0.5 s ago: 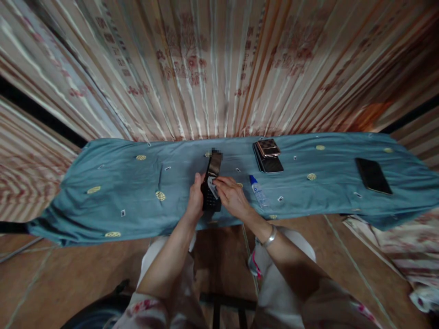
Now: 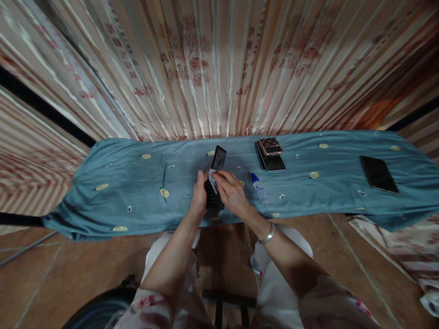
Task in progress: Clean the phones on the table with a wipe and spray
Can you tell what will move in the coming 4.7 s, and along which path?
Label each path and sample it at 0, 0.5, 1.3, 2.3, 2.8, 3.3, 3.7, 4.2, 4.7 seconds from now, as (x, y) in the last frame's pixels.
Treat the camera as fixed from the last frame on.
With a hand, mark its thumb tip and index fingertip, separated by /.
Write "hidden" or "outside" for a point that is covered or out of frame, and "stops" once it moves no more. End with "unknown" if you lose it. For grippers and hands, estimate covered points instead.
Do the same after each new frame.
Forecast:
black flip phone: (215, 180) (205, 176) (196, 178) (204, 175) (208, 176) (199, 174) (210, 177) (211, 178) (204, 176)
white wipe: (212, 178) (201, 184) (197, 193) (212, 185) (204, 182) (204, 192) (220, 179) (223, 185) (217, 187)
left hand: (200, 169)/(215, 171) (190, 170)/(206, 173) (176, 170)/(196, 172) (195, 172)/(207, 172) (203, 175)/(209, 177) (191, 171)/(204, 170) (203, 175)/(214, 173) (205, 175)/(215, 174) (199, 173)/(212, 170)
right hand: (219, 183)/(209, 174) (206, 193)/(195, 190) (204, 202)/(191, 205) (222, 186)/(211, 188) (212, 192)/(197, 184) (213, 198)/(199, 193) (222, 184)/(216, 175) (223, 180)/(219, 176) (217, 187)/(214, 182)

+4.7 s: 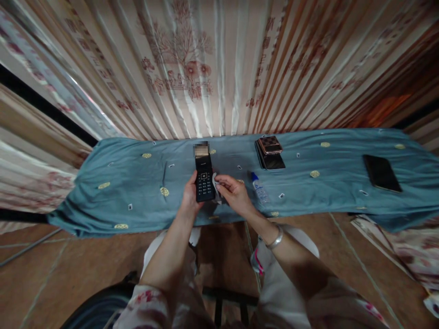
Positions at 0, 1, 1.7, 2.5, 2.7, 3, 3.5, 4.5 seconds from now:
black flip phone: (204, 175) (216, 177) (228, 186) (226, 190) (224, 190) (222, 189) (224, 190) (223, 186)
white wipe: (216, 186) (227, 183) (244, 168) (235, 179) (232, 179) (229, 168) (232, 176) (238, 172)
left hand: (198, 172)/(211, 168) (209, 174)/(218, 172) (224, 181)/(230, 181) (222, 179)/(231, 186) (218, 176)/(231, 185) (214, 175)/(226, 184) (221, 177)/(230, 185) (220, 180)/(227, 182)
right hand: (216, 186)/(213, 181) (224, 177)/(225, 175) (245, 162)/(243, 159) (237, 168)/(230, 162) (234, 171)/(227, 166) (221, 183)/(214, 179) (239, 169)/(228, 161) (239, 161)/(237, 161)

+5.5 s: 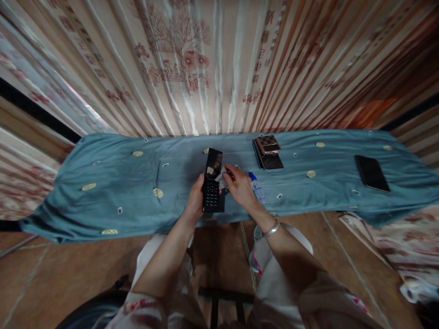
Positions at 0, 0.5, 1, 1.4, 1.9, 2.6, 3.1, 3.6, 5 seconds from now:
white wipe: (221, 175) (210, 174) (226, 160) (210, 172) (217, 180) (219, 180) (217, 177) (213, 179) (210, 183)
right hand: (226, 173)/(223, 168) (217, 187)/(205, 178) (231, 173)/(222, 158) (218, 183)/(207, 175) (222, 183)/(210, 176) (225, 182)/(213, 176) (223, 183)/(210, 176) (220, 185)/(207, 181) (218, 191)/(205, 187)

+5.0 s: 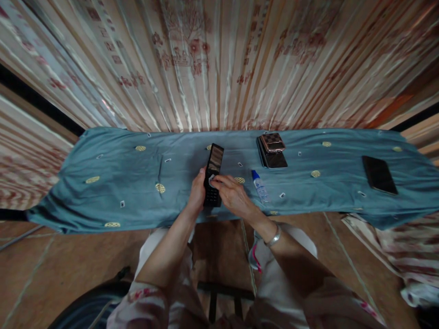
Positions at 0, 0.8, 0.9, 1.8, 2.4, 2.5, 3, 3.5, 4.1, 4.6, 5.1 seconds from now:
black flip phone: (213, 176) (212, 177) (214, 177) (211, 175) (212, 175) (210, 174) (207, 173) (204, 173) (199, 172) (197, 175) hidden
white wipe: (212, 179) (212, 180) (215, 178) (211, 181) (211, 182) (212, 181) (215, 180) (209, 182) (212, 186) (206, 189) (210, 179)
right hand: (220, 188)/(207, 184) (220, 187)/(207, 183) (221, 185)/(210, 181) (219, 189)/(207, 185) (219, 189)/(205, 185) (220, 187)/(207, 185) (223, 186)/(210, 182) (218, 189)/(205, 185) (218, 188)/(207, 184) (209, 196)/(201, 192) (211, 185)/(204, 182)

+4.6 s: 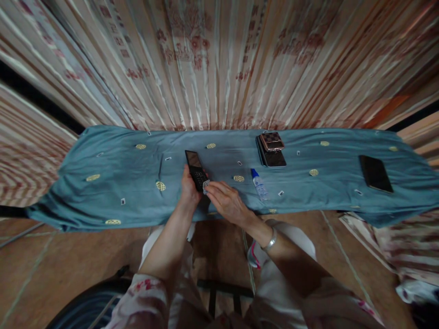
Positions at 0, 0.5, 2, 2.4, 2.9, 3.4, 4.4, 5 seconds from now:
black flip phone: (197, 173) hidden (228, 187) (223, 182) (224, 182) (226, 183) (216, 189) (210, 187)
white wipe: (206, 186) (209, 177) (251, 171) (244, 176) (246, 176) (252, 172) (241, 189) (233, 193)
right hand: (208, 194)/(200, 189) (211, 182)/(203, 180) (248, 155)/(245, 154) (240, 163)/(239, 159) (240, 163)/(239, 161) (249, 157)/(247, 154) (233, 180)/(230, 174) (229, 187)/(223, 185)

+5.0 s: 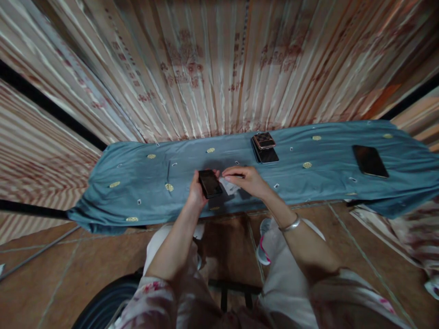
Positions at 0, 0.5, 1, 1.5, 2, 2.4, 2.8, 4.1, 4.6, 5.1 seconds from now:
black flip phone: (211, 185) (215, 188) (215, 182) (214, 177) (216, 178) (213, 181) (219, 184) (216, 184) (215, 179) (203, 172)
white wipe: (228, 186) (215, 180) (222, 183) (227, 175) (225, 166) (219, 171) (224, 165) (213, 170) (218, 172) (215, 175)
left hand: (197, 171)/(211, 167) (203, 171)/(221, 170) unknown
right hand: (224, 180)/(220, 179) (218, 184)/(207, 177) (214, 190)/(210, 178) (220, 181)/(218, 171) (226, 166)/(222, 162) (219, 173)/(214, 169) (227, 164)/(223, 160) (221, 175)/(212, 174) (219, 174)/(212, 167) (218, 178)/(210, 174)

